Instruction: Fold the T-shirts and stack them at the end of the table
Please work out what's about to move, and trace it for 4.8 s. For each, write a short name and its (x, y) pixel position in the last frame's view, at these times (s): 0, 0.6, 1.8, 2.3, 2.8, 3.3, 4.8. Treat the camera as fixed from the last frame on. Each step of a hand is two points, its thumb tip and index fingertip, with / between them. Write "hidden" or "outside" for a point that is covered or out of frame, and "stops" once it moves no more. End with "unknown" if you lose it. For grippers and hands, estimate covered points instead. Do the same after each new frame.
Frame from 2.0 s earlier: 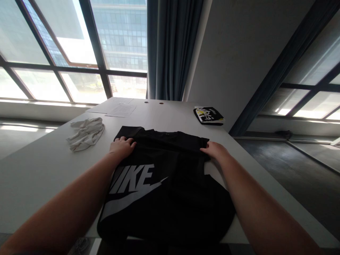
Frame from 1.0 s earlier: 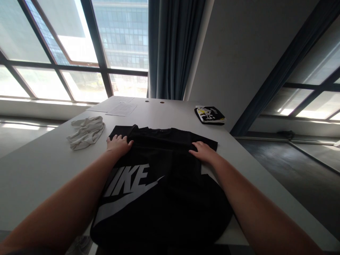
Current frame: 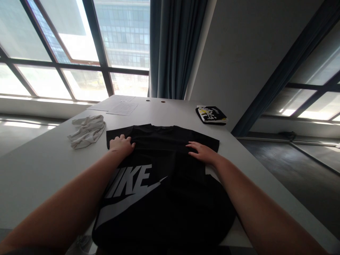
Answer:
left hand: (135, 143)/(130, 139) (142, 144)/(140, 138) (142, 145)/(140, 138) (142, 146)/(141, 138) (145, 147)/(146, 140) (148, 153)/(153, 145) unknown
right hand: (189, 154)/(185, 147) (188, 154)/(185, 146) (188, 154)/(184, 146) (188, 154)/(184, 146) (188, 153)/(184, 146) (183, 157)/(177, 150) (183, 159)/(178, 150)

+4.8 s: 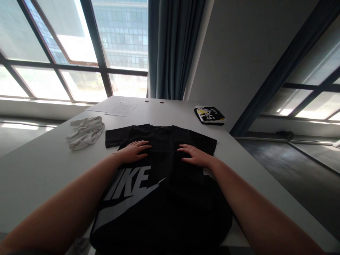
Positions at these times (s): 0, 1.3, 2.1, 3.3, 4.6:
black Nike T-shirt: (162, 180) (162, 180) (162, 180) (164, 175) (164, 163)
right hand: (182, 160)/(177, 151) (181, 160)/(176, 151) (181, 159)/(176, 150) (185, 155)/(182, 147) (187, 153)/(184, 146)

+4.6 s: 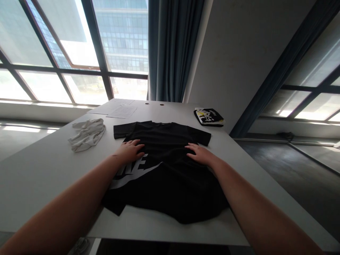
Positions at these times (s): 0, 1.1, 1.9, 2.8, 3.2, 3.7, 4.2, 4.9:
black Nike T-shirt: (165, 164) (165, 164) (165, 158) (169, 153) (172, 153) (173, 153) (169, 152) (165, 155)
left hand: (144, 153)/(145, 145) (151, 167)/(156, 155) (139, 156)/(135, 148) (137, 159)/(144, 139) (141, 154)/(148, 133) (141, 155)/(152, 150) unknown
right hand: (187, 154)/(184, 147) (180, 164)/(175, 153) (183, 159)/(182, 148) (185, 155)/(186, 146) (177, 161)/(174, 158) (173, 186)/(169, 186) (180, 179)/(174, 177) (172, 194)/(167, 187)

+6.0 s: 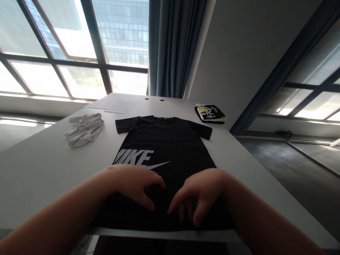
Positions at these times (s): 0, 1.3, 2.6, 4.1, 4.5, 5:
left hand: (150, 206)/(161, 187) (143, 146)/(140, 138) unknown
right hand: (199, 228)/(169, 211) (207, 141)/(205, 140) unknown

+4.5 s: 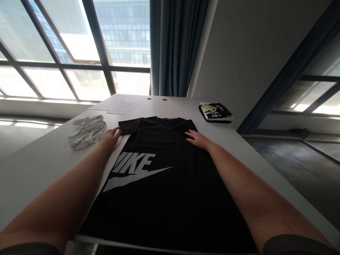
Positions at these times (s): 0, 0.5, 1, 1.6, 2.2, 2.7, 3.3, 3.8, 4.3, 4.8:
left hand: (122, 132)/(122, 128) (126, 132)/(126, 128) (135, 129)/(136, 120) (138, 136)/(142, 130) (142, 137)/(145, 130) (147, 140)/(149, 135) (144, 137)/(144, 131) (144, 138)/(146, 131) (143, 136)/(144, 130) (143, 136)/(142, 130)

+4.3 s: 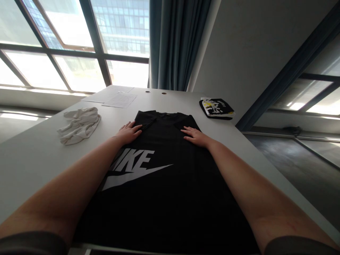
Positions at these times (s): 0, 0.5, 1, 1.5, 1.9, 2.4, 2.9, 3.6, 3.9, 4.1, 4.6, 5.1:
left hand: (141, 131)/(142, 125) (141, 131)/(140, 125) (141, 131)/(140, 125) (140, 132)/(140, 125) (135, 127)/(135, 123) (136, 128)/(137, 127) (133, 129)/(133, 126) (135, 127)/(133, 122) (143, 134)/(146, 128) (142, 133)/(144, 125) stops

